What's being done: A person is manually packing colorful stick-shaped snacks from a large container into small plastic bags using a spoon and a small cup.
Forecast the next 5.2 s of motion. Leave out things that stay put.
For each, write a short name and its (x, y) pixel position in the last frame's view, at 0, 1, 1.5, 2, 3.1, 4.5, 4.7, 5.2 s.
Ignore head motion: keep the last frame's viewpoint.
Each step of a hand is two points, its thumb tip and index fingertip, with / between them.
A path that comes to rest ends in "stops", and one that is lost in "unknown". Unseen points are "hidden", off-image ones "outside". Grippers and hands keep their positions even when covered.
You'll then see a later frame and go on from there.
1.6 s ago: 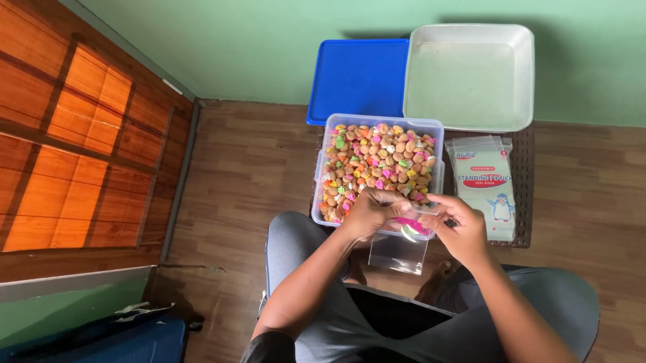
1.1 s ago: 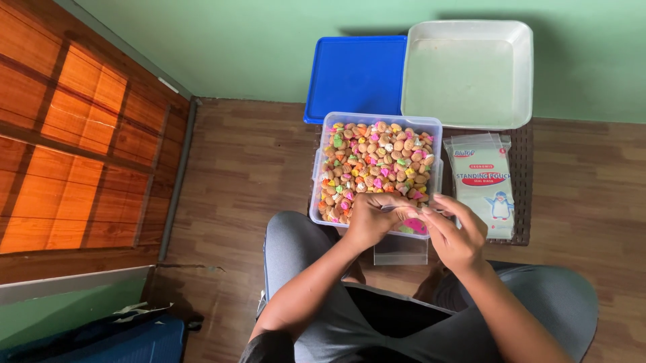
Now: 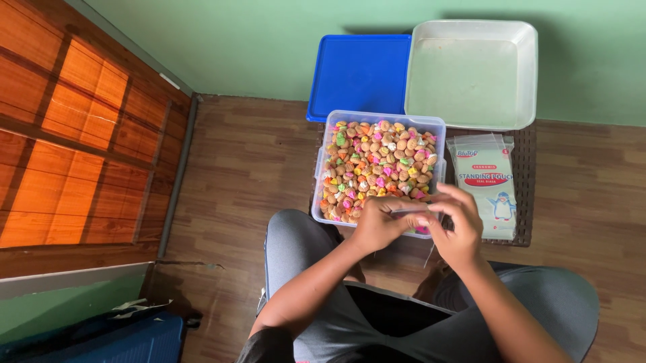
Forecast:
clear plastic zip pouch: (406, 242) (411, 245) (428, 276) (418, 279) (409, 226) (400, 224) (398, 224) (396, 204)
left hand: (434, 219)/(430, 204) (413, 202)/(422, 207) (409, 236)/(420, 234) (397, 249)/(402, 253) (410, 254)/(408, 249) (378, 214)/(373, 173) (363, 197)/(382, 163) (364, 166)/(373, 147)
right hand: (421, 210)/(432, 208) (420, 210)/(426, 211) (417, 234)/(425, 231) (399, 253)/(416, 246) (418, 243)/(420, 252) (414, 231)/(409, 224) (405, 232)/(401, 225) (400, 234)/(406, 222)

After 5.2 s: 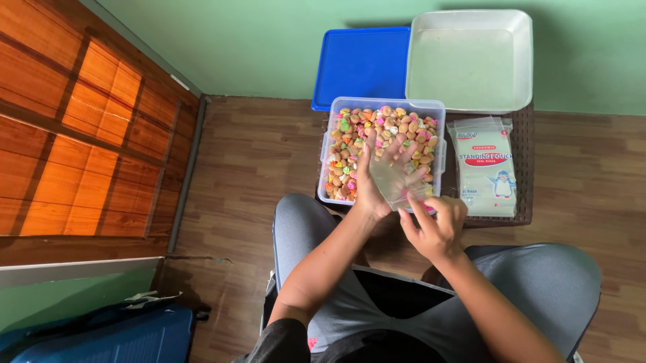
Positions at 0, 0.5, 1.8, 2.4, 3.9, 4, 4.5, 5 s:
clear plastic zip pouch: (398, 182) (393, 178) (402, 170) (410, 166) (419, 166) (417, 165) (416, 168) (416, 171)
left hand: (365, 145)/(374, 129) (359, 147)/(382, 131) (382, 146)/(373, 120) (375, 146)/(375, 145) (390, 160)/(374, 140) (380, 155)/(374, 143) (374, 155)/(374, 160) (364, 154)/(371, 168)
right hand: (402, 210)/(408, 198) (388, 212)/(394, 195) (399, 212)/(411, 182) (425, 199)/(431, 171) (442, 190)/(447, 160) (442, 191)/(445, 162) (442, 190)/(446, 162) (432, 198)/(437, 166)

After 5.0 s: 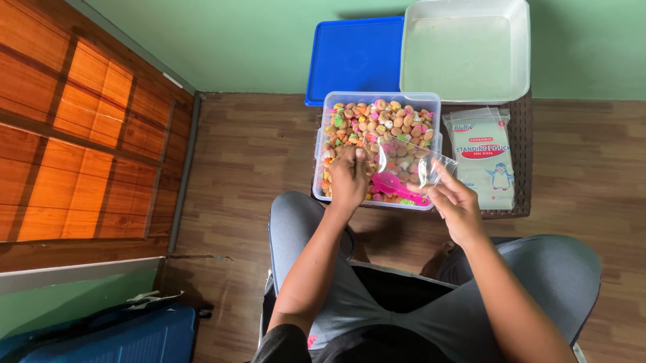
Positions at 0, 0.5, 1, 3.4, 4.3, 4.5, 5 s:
clear plastic zip pouch: (414, 165) (418, 172) (405, 180) (352, 152) stops
pink plastic measuring spoon: (399, 189) (399, 189) (399, 189) (399, 189) (399, 187) (398, 186) (414, 162)
left hand: (361, 150)/(368, 164) (414, 214)/(413, 148) (419, 208)/(428, 161) (377, 179)/(355, 124) (374, 170)/(354, 124) stops
right hand: (431, 193)/(435, 159) (424, 195)/(427, 162) (426, 201)/(427, 171) (424, 357)/outside (408, 197)/(414, 194) (410, 197)/(413, 188) (421, 167)/(415, 164)

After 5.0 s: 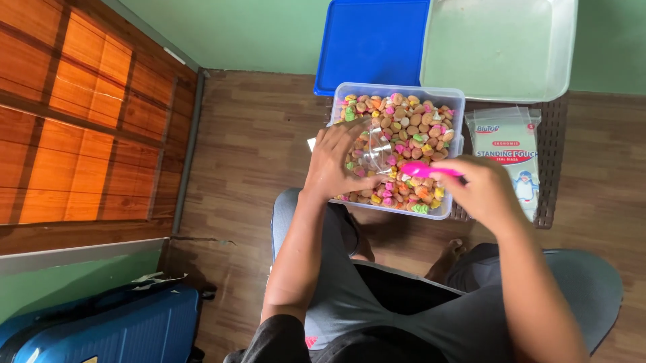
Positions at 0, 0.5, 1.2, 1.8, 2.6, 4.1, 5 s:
clear plastic zip pouch: (366, 153) (371, 157) (377, 162) (380, 161) (391, 168) (388, 174) (387, 174)
pink plastic measuring spoon: (431, 171) (449, 158) (441, 166) (448, 161) (424, 171) (415, 178) (418, 180)
small biscuit with white icing: hidden hidden (410, 170) (425, 165) (397, 172) (388, 170) hidden
left hand: (390, 179)/(369, 124) (390, 180)/(376, 130) (394, 188)/(387, 133) (395, 187)/(388, 135) (414, 200)/(408, 143) (420, 203)/(401, 142) (416, 205)/(398, 141)
right hand: (438, 176)/(432, 172) (458, 160)/(453, 154) (448, 160)/(442, 158) (463, 157)/(458, 153) (429, 171)/(427, 161) (432, 181)/(431, 173) (439, 188)/(437, 181)

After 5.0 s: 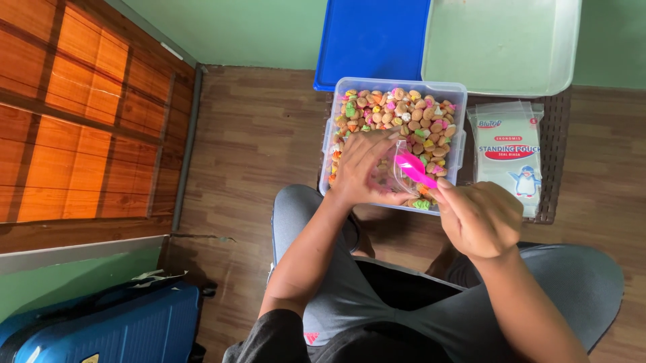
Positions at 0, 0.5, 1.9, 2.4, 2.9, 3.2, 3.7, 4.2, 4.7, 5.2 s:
clear plastic zip pouch: (389, 169) (390, 170) (343, 147) (343, 147) (372, 153) (373, 151) (381, 155) (386, 158) (389, 159) (391, 159)
pink plastic measuring spoon: (420, 175) (403, 178) (452, 145) (448, 154) (442, 164) (447, 161) (436, 171) (438, 168) stops
left hand: (419, 201)/(400, 136) (418, 207)/(406, 145) (327, 136)/(358, 111) (344, 138)/(356, 111) (390, 170)/(379, 128) (390, 171)/(379, 126) (398, 175)/(388, 131) (401, 178)/(393, 133) (405, 184)/(397, 134) (406, 183)/(397, 137)
right hand: (442, 183)/(440, 176) (417, 182)/(409, 174) (479, 143)/(480, 138) (474, 148)/(472, 147) (459, 156)/(459, 158) (466, 155)/(465, 156) (457, 171)/(445, 172) (455, 160)/(450, 162) (449, 156)/(445, 159) (460, 151)/(456, 163)

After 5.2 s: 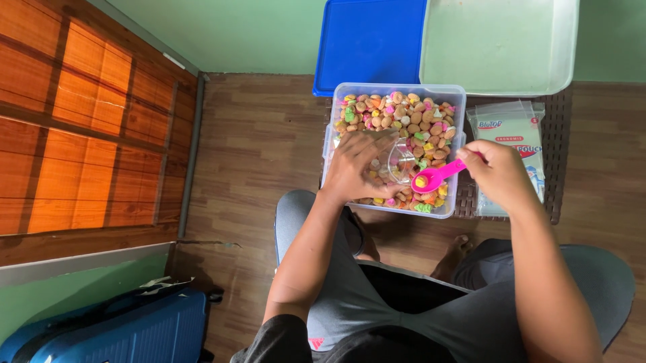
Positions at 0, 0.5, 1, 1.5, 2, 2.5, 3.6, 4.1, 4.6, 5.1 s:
clear plastic zip pouch: (392, 163) (398, 165) (398, 168) (398, 169) (397, 164) (394, 159) (382, 153) (384, 154) stops
pink plastic measuring spoon: (444, 171) (461, 162) (442, 168) (431, 171) (455, 162) (458, 154) (442, 163) (428, 161) (441, 164) (433, 170)
small biscuit with yellow icing: (421, 182) (434, 166) (412, 167) hidden hidden hidden hidden hidden hidden hidden
left hand: (407, 186)/(397, 141) (412, 192)/(402, 139) (415, 193)/(408, 141) (418, 201)/(411, 142) (414, 193)/(403, 135) (409, 188)/(399, 131) (403, 179)/(383, 124) (405, 181)/(387, 125) stops
right hand: (462, 152)/(458, 165) (494, 140)/(490, 149) (460, 157)/(460, 158) (444, 165)/(442, 165) (485, 160)/(488, 154) (485, 148)/(485, 142) (461, 165)/(455, 163) (444, 164)/(439, 162) (459, 163)/(453, 159) (443, 169)/(436, 169)

